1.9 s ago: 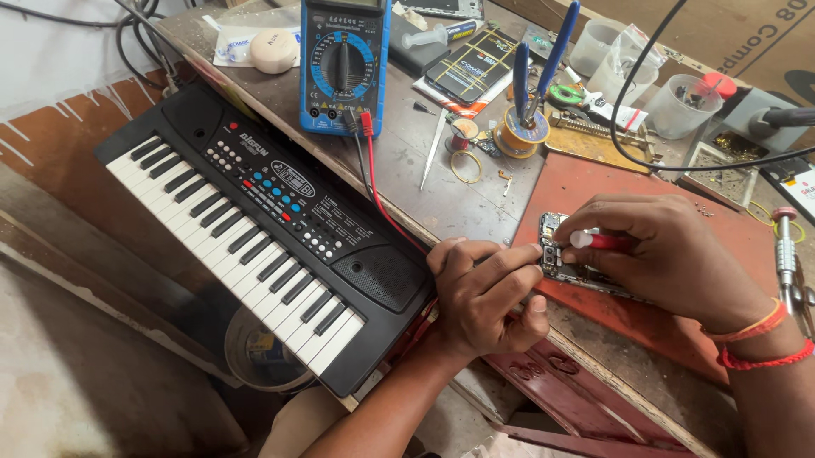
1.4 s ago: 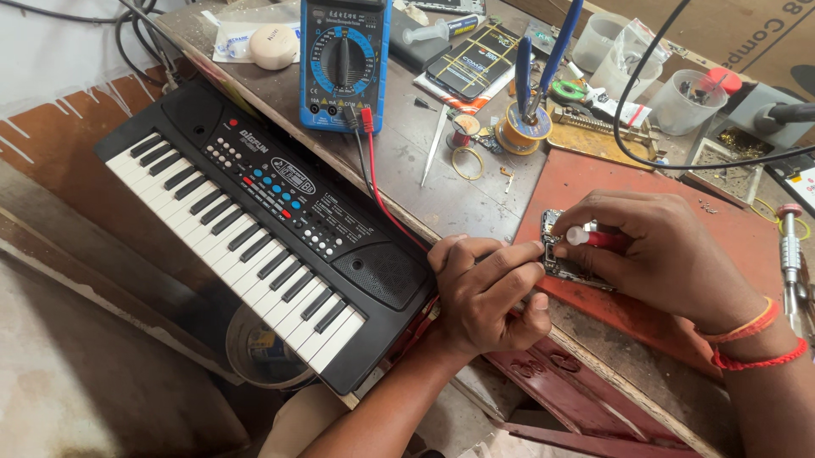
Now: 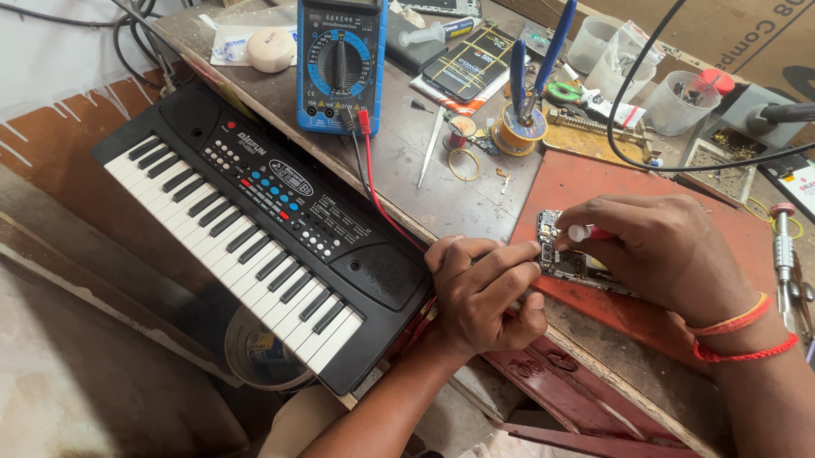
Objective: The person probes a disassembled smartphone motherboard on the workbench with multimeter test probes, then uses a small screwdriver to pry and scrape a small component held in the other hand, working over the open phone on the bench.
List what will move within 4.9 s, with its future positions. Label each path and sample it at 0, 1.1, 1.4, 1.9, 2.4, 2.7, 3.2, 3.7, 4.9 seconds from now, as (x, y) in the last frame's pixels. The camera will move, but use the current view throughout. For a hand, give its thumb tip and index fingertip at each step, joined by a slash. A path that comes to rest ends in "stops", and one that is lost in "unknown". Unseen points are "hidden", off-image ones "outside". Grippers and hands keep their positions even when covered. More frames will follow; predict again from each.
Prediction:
red and cream precision screwdriver: (593, 234) (618, 250) (608, 250) (598, 258) (593, 255) (618, 225) (613, 212) (603, 207) (595, 202)
left hand: (541, 291)/(533, 275) (538, 288)/(530, 270) (536, 285)/(530, 266) (537, 291)/(540, 260) (534, 290)/(539, 258) (534, 286)/(537, 254) (537, 253)/(535, 243) (530, 234)/(537, 230) (532, 231)/(554, 230)
right hand: (582, 243)/(562, 225) (582, 234)/(611, 227) (591, 230)/(604, 226) (576, 242)/(608, 238) (574, 237)/(605, 237) (570, 222)/(596, 217) (569, 221)/(587, 209) (571, 215)/(583, 202) (567, 211)/(576, 194)

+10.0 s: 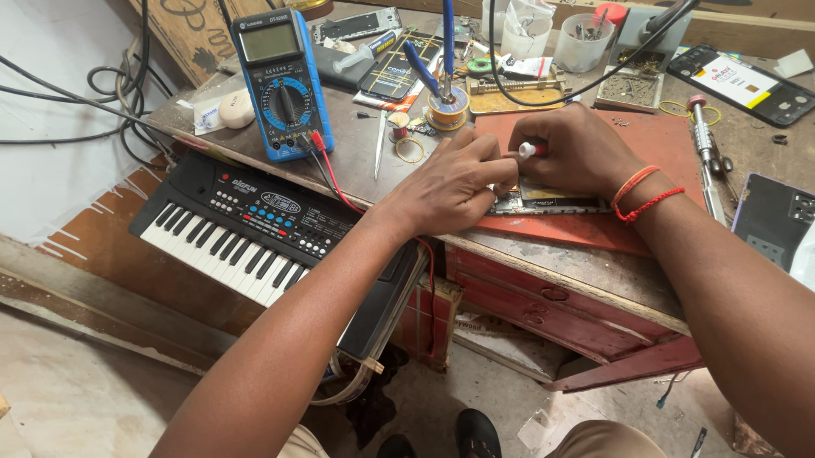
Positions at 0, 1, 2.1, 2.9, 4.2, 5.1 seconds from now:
left hand: (486, 191)/(502, 187) (490, 191)/(504, 181) (482, 186)/(484, 176) (482, 185)/(470, 185) (485, 146)/(485, 153) (493, 161)/(493, 140)
right hand: (518, 161)/(516, 150) (520, 163)/(517, 150) (514, 166)/(523, 154) (511, 166)/(523, 155) (507, 139)/(504, 142) (504, 137)/(509, 142)

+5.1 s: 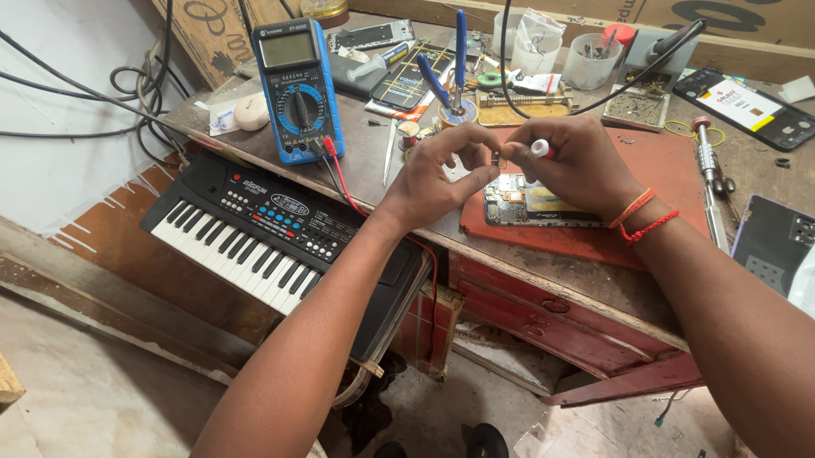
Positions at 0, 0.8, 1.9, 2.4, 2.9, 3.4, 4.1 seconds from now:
red and cream precision screwdriver: (536, 156) (561, 158) (560, 199) (573, 205) stops
small copper and black phone component: (497, 158) (481, 236) (476, 240) stops
left hand: (496, 174)/(496, 154) (484, 242)/(474, 223) (482, 246)/(463, 229) (489, 248)/(469, 232) stops
right hand: (507, 151)/(512, 156) (589, 132)/(541, 166) (518, 217)/(528, 211) (534, 224)/(548, 222) (530, 223)/(545, 223) stops

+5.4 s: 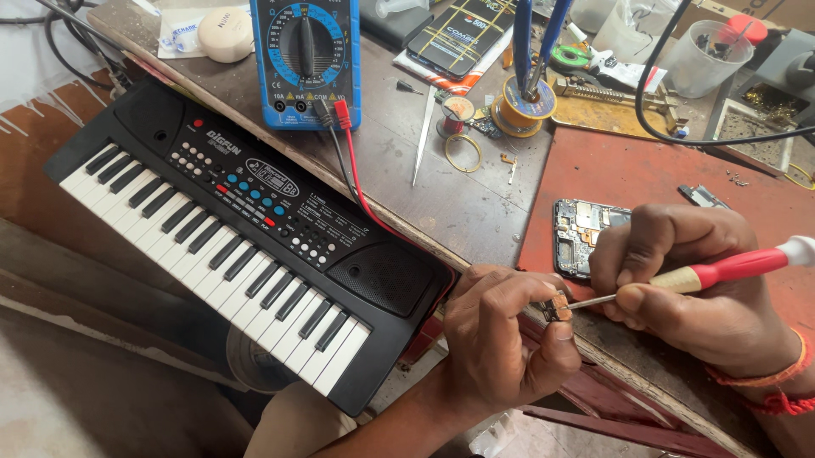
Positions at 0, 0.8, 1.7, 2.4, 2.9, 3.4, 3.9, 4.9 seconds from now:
red and cream precision screwdriver: (698, 277) (698, 280) (694, 279) (695, 281) (701, 277) (694, 279) (716, 268) (698, 282)
right hand: (622, 293)/(638, 292) (623, 299)/(643, 296) (619, 295)/(639, 291) (620, 298)/(642, 296) (623, 292)/(645, 288) (617, 296)/(639, 295) (647, 288)/(660, 286) (621, 301)/(642, 295)

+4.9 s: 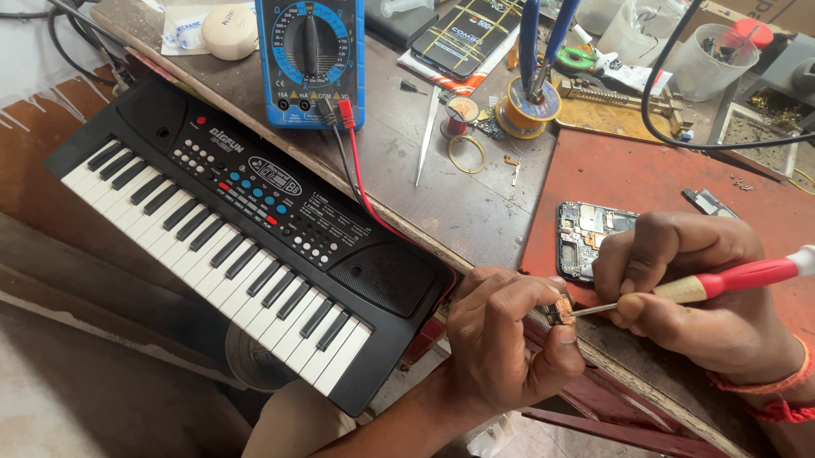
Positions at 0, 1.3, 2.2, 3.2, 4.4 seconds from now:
red and cream precision screwdriver: (703, 286) (708, 287) (709, 285) (708, 285) (699, 267)
right hand: (626, 304)/(647, 298) (629, 304)/(653, 301) (629, 306)/(651, 300) (626, 303)/(649, 298) (604, 300)/(613, 274)

